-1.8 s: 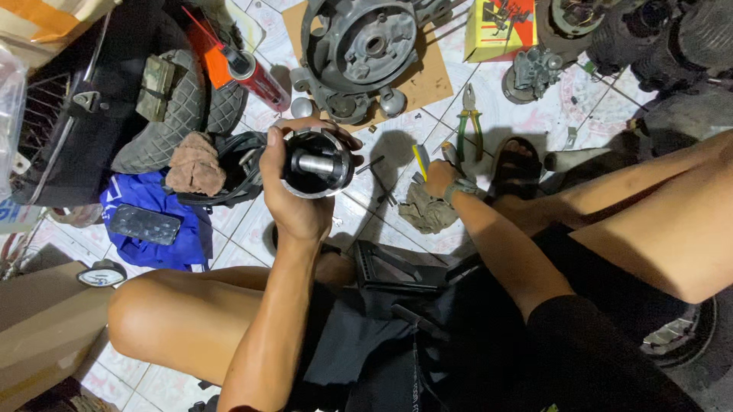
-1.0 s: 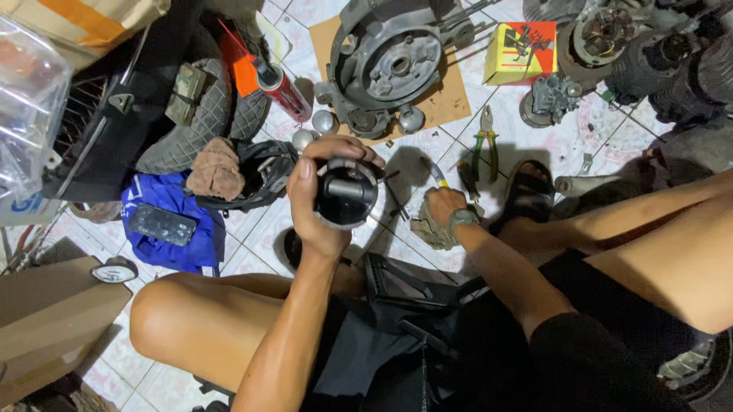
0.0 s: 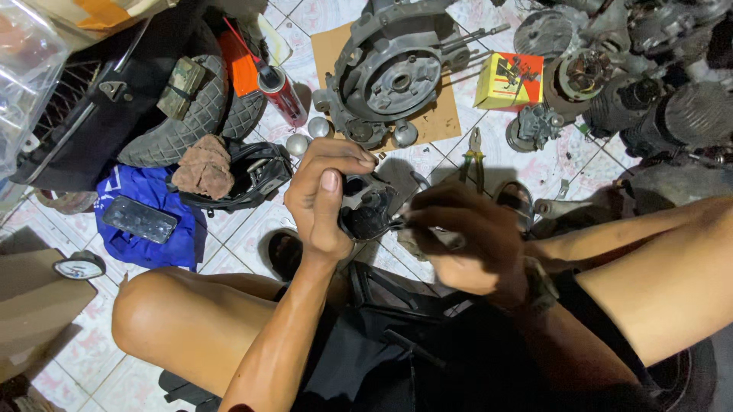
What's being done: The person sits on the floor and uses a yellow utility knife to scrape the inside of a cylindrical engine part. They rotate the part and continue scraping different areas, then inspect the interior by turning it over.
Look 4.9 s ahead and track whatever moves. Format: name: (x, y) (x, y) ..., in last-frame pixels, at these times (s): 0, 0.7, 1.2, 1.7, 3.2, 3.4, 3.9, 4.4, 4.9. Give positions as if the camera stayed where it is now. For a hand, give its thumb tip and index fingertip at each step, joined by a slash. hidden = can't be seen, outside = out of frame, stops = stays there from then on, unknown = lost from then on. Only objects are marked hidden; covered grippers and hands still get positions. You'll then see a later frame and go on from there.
metal engine piston: (364, 208) (380, 215) (378, 214) (378, 212) (384, 215) (386, 219) (384, 219) (386, 224) (388, 224)
dark folded strip of sandpaper: (403, 225) (407, 231) (410, 230) (408, 227) (415, 218) (419, 218) (421, 213) (420, 225) (424, 226)
left hand: (330, 174)/(371, 169) (349, 178)/(385, 181) (346, 177)/(382, 182) (344, 175)/(379, 180) (352, 183)/(385, 180) (354, 188)/(388, 185) stops
right hand: (406, 228)/(401, 220) (421, 236)/(406, 239) (421, 228)/(410, 232) (419, 227)/(408, 234) (434, 218)/(424, 224) (428, 232)/(414, 240) (435, 228)/(419, 235) (445, 224)/(425, 229) (448, 224)/(429, 229)

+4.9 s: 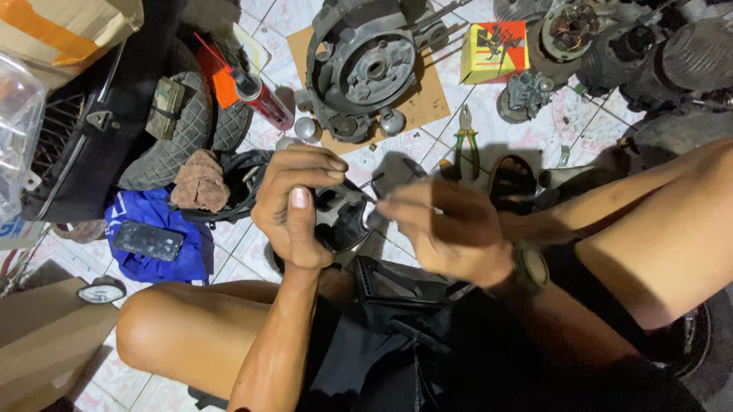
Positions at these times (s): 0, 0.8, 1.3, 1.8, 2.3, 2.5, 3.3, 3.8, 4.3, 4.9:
metal engine piston: (339, 217) (341, 214) (340, 209) (347, 202) (354, 194) (354, 190) (353, 184) (360, 183) (366, 178) (368, 182)
dark folded strip of sandpaper: (377, 214) (377, 213) (376, 201) (380, 194) (386, 188) (385, 188) (388, 186) (420, 154) (411, 175) (396, 174)
left hand: (298, 191)/(340, 180) (298, 188)/(337, 176) (296, 180)/(335, 173) (304, 172)/(340, 169) (313, 163)/(345, 163) (313, 163)/(346, 163) (322, 157)/(351, 161) (333, 152)/(362, 157) (338, 141)/(368, 155) (346, 147)/(375, 156)
right hand: (403, 209)/(380, 217) (400, 216)/(383, 219) (401, 205)/(387, 208) (402, 202)/(388, 202) (398, 198)/(388, 197) (397, 199)/(385, 195) (404, 194)/(393, 190) (422, 159)/(425, 147) (408, 175)/(410, 175) (408, 175)/(404, 179)

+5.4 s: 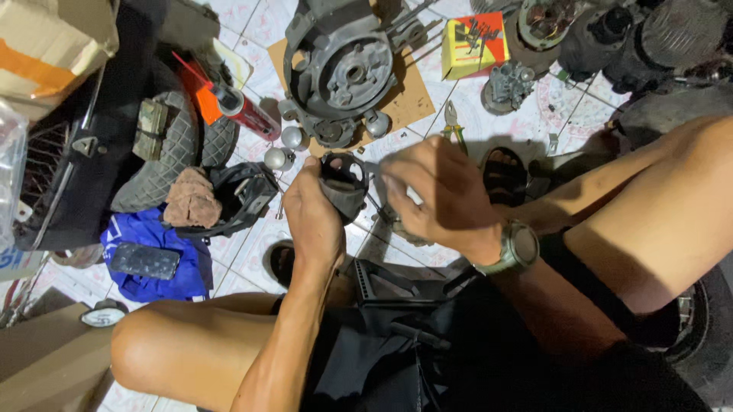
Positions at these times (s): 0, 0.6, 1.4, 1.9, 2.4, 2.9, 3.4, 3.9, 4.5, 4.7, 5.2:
metal engine piston: (341, 185) (339, 185) (337, 184) (344, 184) (336, 184) (337, 185) (337, 186) (339, 186) (333, 185) (335, 185) (326, 190)
dark folded strip of sandpaper: (378, 173) (381, 175) (381, 168) (371, 180) (374, 173) (378, 170) (377, 169) (370, 178) (372, 168) (364, 181) (370, 182)
left hand: (314, 161)/(344, 164) (306, 163)/(337, 173) (304, 166)/(331, 177) (311, 170)/(334, 185) (301, 166)/(332, 176) (303, 167)/(330, 183) (305, 168)/(327, 187) (306, 173)/(326, 192) (300, 172)/(321, 188) (303, 169)/(325, 186) (290, 175)/(314, 194)
right hand: (388, 175)/(386, 174) (395, 175)/(394, 178) (390, 174)/(388, 172) (378, 187)/(380, 185) (388, 187)/(380, 178) (391, 175)/(389, 175) (391, 174)/(387, 178) (379, 178)/(376, 182) (383, 171)/(378, 174) (371, 186)/(368, 190) (380, 190)/(373, 189)

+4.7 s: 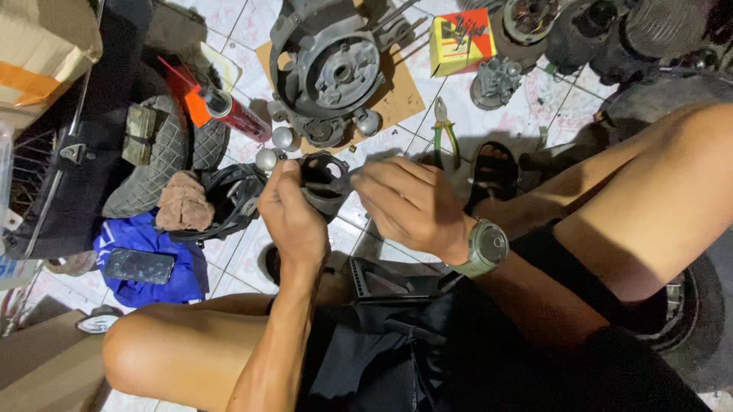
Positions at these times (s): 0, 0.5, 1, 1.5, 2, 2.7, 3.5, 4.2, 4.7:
metal engine piston: (324, 184) (314, 189) (319, 189) (315, 191) (318, 194) (321, 197) (318, 206) (322, 212) (320, 215)
dark folded strip of sandpaper: (349, 180) (353, 180) (358, 182) (359, 184) (359, 183) (354, 194) (351, 203) stops
left hand: (291, 169)/(314, 185) (278, 175)/(302, 194) (282, 177)/(312, 184) (275, 175)/(309, 169) (272, 176)/(313, 166) (273, 177)/(315, 166) (272, 188)/(311, 177) (273, 195)/(314, 178) (276, 201)/(315, 179)
right hand: (357, 184)/(354, 189) (363, 188)/(357, 187) (367, 191)/(368, 189) (370, 193)/(370, 188) (371, 190)/(368, 187) (369, 200)/(359, 197) (367, 201)/(360, 204) (370, 209)/(357, 211) (367, 205)/(358, 210)

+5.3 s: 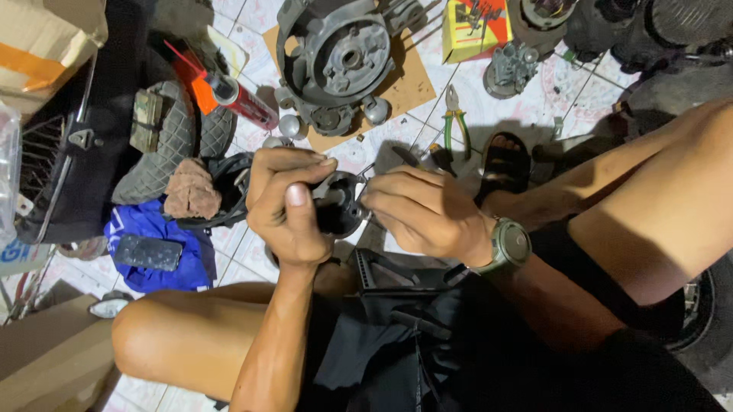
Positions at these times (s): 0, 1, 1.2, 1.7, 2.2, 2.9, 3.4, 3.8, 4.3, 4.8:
metal engine piston: (336, 205) (328, 205) (326, 205) (325, 203) (324, 195) (326, 189) (326, 178) (328, 193) (326, 217) (328, 227)
dark folded strip of sandpaper: (362, 199) (361, 197) (363, 196) (371, 180) (376, 197) (384, 200) (386, 193) (386, 199) (426, 191) (400, 215)
left hand: (294, 186)/(331, 165) (283, 185)/(324, 168) (281, 188)/(322, 167) (278, 183)/(321, 167) (281, 169)/(325, 165) (283, 164)/(327, 161) (280, 155)/(327, 151) (283, 166)/(326, 162) (277, 191)/(328, 185) (276, 204)/(331, 191)
right hand: (373, 200)/(367, 206) (368, 207)/(363, 216) (378, 205)/(370, 206) (386, 188)/(377, 185) (368, 193)/(359, 189) (365, 193)/(366, 197) (364, 184)/(366, 184) (380, 190)/(369, 191) (424, 188)/(420, 184) (406, 212)/(401, 204)

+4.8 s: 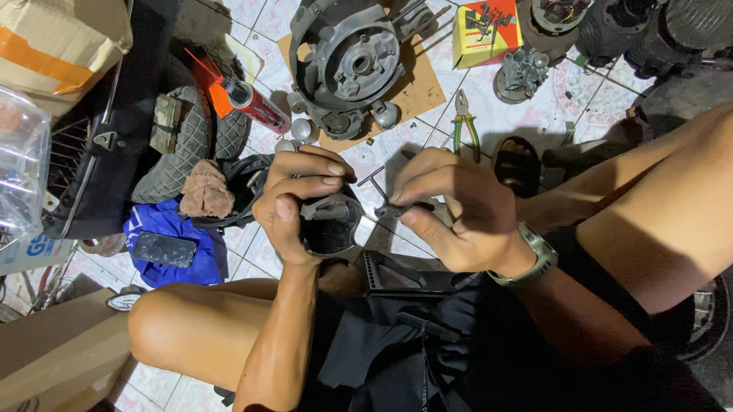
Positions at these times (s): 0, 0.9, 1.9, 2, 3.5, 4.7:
metal engine piston: (331, 223) (354, 172) (358, 229) (365, 239) (416, 241) (413, 261)
dark folded strip of sandpaper: (399, 212) (412, 149) (434, 183) (442, 192) (503, 226) (507, 245)
left hand: (282, 200)/(334, 189) (356, 188)/(337, 137) (381, 263)/(292, 195) (385, 273)/(291, 207) (413, 272)/(357, 210) (402, 279)/(355, 221)
right hand: (404, 209)/(400, 202) (418, 149)/(412, 140) (410, 258)/(385, 163) (416, 271)/(387, 173) (446, 267)/(447, 203) (440, 285)/(449, 230)

